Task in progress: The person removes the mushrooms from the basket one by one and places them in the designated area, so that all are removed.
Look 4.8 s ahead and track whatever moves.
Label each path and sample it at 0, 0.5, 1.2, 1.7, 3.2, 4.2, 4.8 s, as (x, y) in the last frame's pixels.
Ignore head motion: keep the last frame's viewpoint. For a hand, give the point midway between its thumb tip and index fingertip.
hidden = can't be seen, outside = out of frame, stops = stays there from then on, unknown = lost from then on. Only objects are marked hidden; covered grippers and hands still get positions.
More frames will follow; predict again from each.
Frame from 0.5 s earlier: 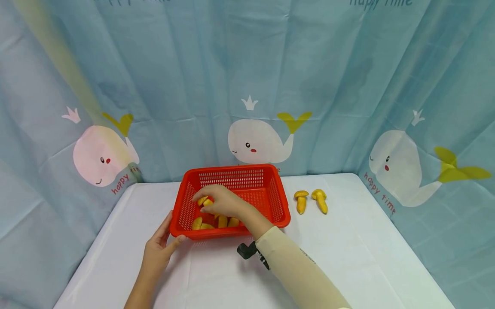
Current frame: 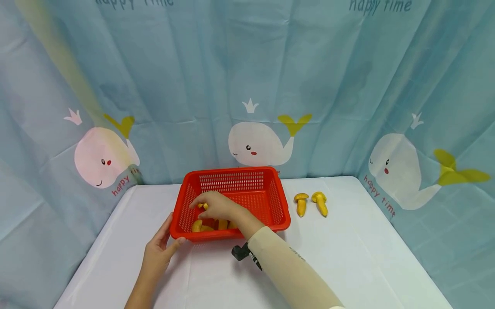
yellow toy mushroom: (202, 227) (202, 227) (200, 226) (200, 226) (204, 210) (232, 210) (254, 208)
right hand: (187, 215) (190, 223) (191, 229) (191, 228) (195, 203) (227, 200) (250, 199)

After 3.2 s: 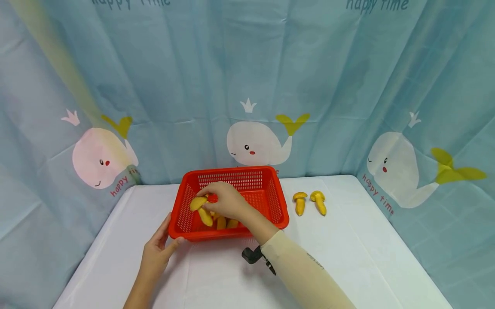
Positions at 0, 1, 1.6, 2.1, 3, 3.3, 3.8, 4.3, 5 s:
yellow toy mushroom: (202, 210) (230, 210) (253, 207) (276, 209) (310, 210) (319, 207) (333, 204) (339, 202) (341, 197)
right hand: (193, 202) (225, 200) (248, 199) (272, 200) (309, 202) (317, 199) (332, 196) (339, 195) (338, 189)

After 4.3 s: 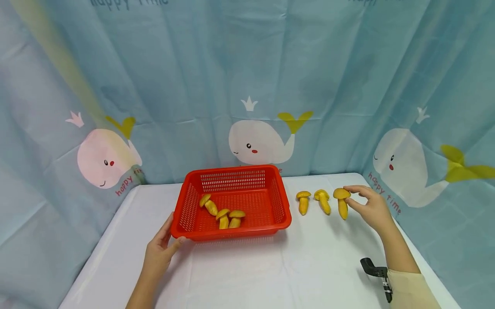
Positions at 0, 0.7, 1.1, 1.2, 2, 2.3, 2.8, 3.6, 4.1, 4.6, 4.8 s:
right hand: (343, 194) (342, 188) (341, 189) (341, 189) (342, 192) (340, 193) (340, 194) (340, 189) (329, 182) (307, 180) (299, 181)

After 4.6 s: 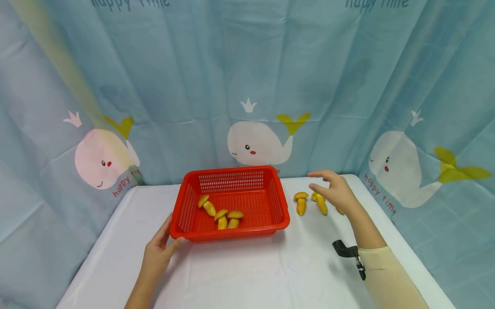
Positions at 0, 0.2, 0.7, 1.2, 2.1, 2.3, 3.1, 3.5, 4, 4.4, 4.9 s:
right hand: (305, 181) (298, 181) (278, 182) (265, 184) (236, 191) (232, 192) (223, 198) (223, 202) (223, 208) (226, 212) (227, 216)

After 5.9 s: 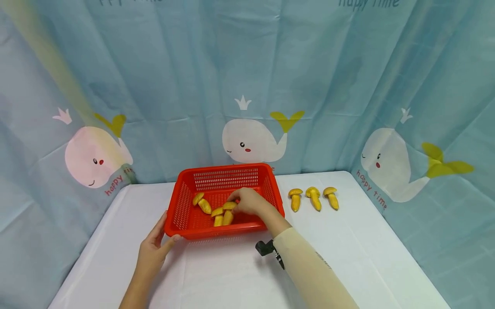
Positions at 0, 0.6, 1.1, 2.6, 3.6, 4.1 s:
yellow toy mushroom: (229, 213) (229, 209) (233, 205) (269, 222) (284, 222) (292, 217)
right hand: (223, 208) (225, 202) (231, 197) (266, 213) (281, 214) (289, 209)

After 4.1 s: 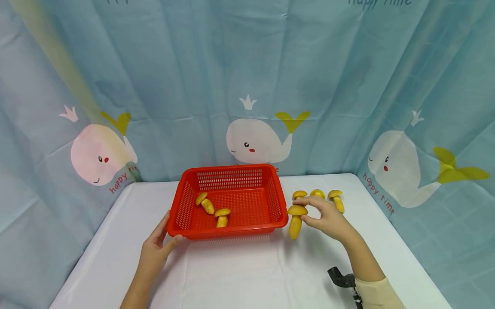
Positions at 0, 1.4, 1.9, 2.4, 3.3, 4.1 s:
yellow toy mushroom: (296, 221) (307, 224) (307, 226) stops
right hand: (293, 212) (304, 216) stops

